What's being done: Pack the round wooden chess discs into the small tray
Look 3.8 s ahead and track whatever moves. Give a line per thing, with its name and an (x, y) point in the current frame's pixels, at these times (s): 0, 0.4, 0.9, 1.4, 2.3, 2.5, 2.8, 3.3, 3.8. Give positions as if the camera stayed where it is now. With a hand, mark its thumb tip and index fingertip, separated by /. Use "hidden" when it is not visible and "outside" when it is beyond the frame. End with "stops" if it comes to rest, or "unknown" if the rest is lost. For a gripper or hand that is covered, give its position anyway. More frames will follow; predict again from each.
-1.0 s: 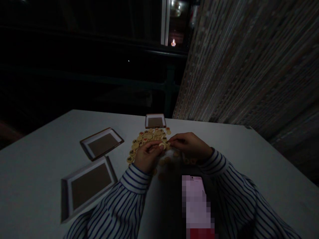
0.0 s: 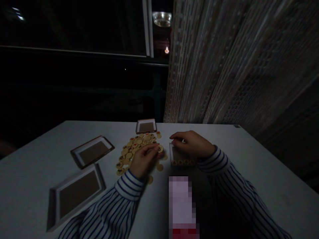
round wooden chess disc with black character: (160, 149) (171, 135) (173, 135) (173, 138) stops
left hand: (160, 148)/(159, 145) (176, 135)/(172, 133) (173, 134)/(174, 132) (174, 135)/(175, 135) (172, 136)/(171, 135) (172, 135)/(171, 134) (172, 135)/(171, 134) (173, 136)/(172, 135) (171, 135)/(170, 133)
right hand: (174, 142)/(169, 139) (180, 137)/(175, 135) (177, 136)/(174, 137) (175, 137)/(174, 137) (176, 137)/(173, 136) (176, 137)/(173, 136) (175, 137)/(173, 136) (177, 138)/(172, 138) (176, 138)/(172, 135)

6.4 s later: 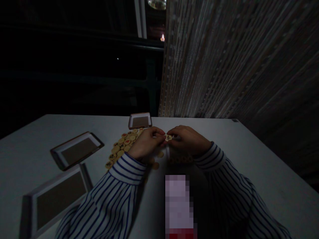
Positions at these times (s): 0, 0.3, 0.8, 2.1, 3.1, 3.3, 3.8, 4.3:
round wooden chess disc with black character: (168, 137) (171, 140) (173, 141) (172, 146) (171, 148) (171, 148) (171, 150) hidden
left hand: (168, 137)/(166, 135) (170, 138)/(168, 139) (165, 150)/(167, 150) (169, 162)/(169, 164) stops
right hand: (169, 143)/(167, 137) (169, 144)/(168, 140) (175, 144)/(171, 141) (174, 149)/(171, 146) (172, 151)/(172, 150) (173, 152)/(172, 150) (173, 152)/(171, 151) (173, 151)/(174, 153)

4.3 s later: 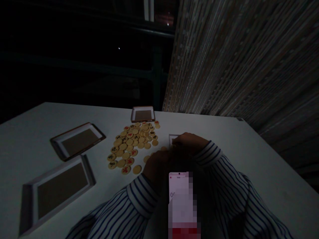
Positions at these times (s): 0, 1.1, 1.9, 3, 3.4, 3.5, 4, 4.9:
left hand: (175, 157)/(174, 159) (175, 157)/(173, 159) (173, 154)/(173, 157) (154, 143)/(154, 142) (141, 147)/(143, 143) (133, 150)/(135, 146) (102, 166)/(102, 161) (112, 171)/(110, 169)
right hand: (176, 147)/(177, 149) (176, 150)/(176, 152) (178, 142)/(176, 143) (179, 130)/(176, 128) (175, 134)/(170, 131) (171, 137)/(167, 134) (144, 148)/(142, 146) (116, 165)/(119, 168)

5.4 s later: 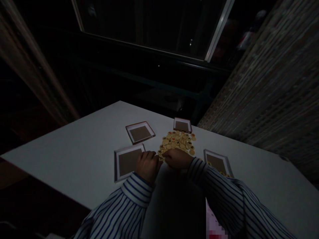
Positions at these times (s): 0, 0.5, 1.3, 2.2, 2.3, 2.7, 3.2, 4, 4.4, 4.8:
round wooden chess disc with black character: (161, 159) (161, 155) (167, 153) (185, 151) (188, 152) (197, 152) (206, 151) (211, 154) stops
left hand: (161, 161)/(159, 158) (161, 158)/(161, 156) (167, 158)/(167, 151) (189, 157)/(184, 149) (193, 157)/(187, 149) (203, 157)/(196, 149) (213, 155)/(206, 147) (213, 156)/(209, 150) (211, 156)/(208, 152) (213, 157)/(210, 154)
right hand: (166, 158)/(164, 162) (168, 155)/(162, 158) (177, 155)/(168, 153) (195, 154)/(186, 152) (198, 154)/(190, 151) (209, 155)/(199, 152) (213, 154)/(207, 152) (214, 153)/(211, 153) stops

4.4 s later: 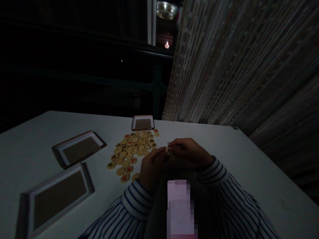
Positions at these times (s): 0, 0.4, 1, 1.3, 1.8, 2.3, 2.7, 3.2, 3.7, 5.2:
round wooden chess disc with black character: (168, 151) (170, 151) (170, 151) (170, 151) (175, 150) (179, 150) (179, 152) (178, 155) (178, 155) hidden
left hand: (167, 153)/(167, 149) (169, 154)/(169, 150) (170, 154)/(169, 149) (171, 153)/(171, 150) (172, 155)/(171, 150) (169, 158)/(171, 152) (170, 160)/(173, 156) stops
right hand: (171, 150)/(168, 149) (171, 152)/(169, 150) (174, 150)/(168, 149) (172, 156)/(168, 151) (177, 155)/(173, 150) (181, 155)/(177, 150) (181, 158)/(178, 153) (180, 158)/(179, 155) (180, 158)/(179, 157) (182, 161)/(180, 159)

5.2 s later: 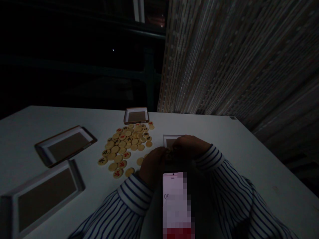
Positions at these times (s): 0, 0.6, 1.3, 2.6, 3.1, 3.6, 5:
left hand: (165, 155)/(169, 151) (165, 155)/(169, 151) (165, 156)/(168, 150) (175, 162)/(178, 151) (175, 162)/(178, 151) (171, 159)/(172, 151) (168, 156)/(169, 149)

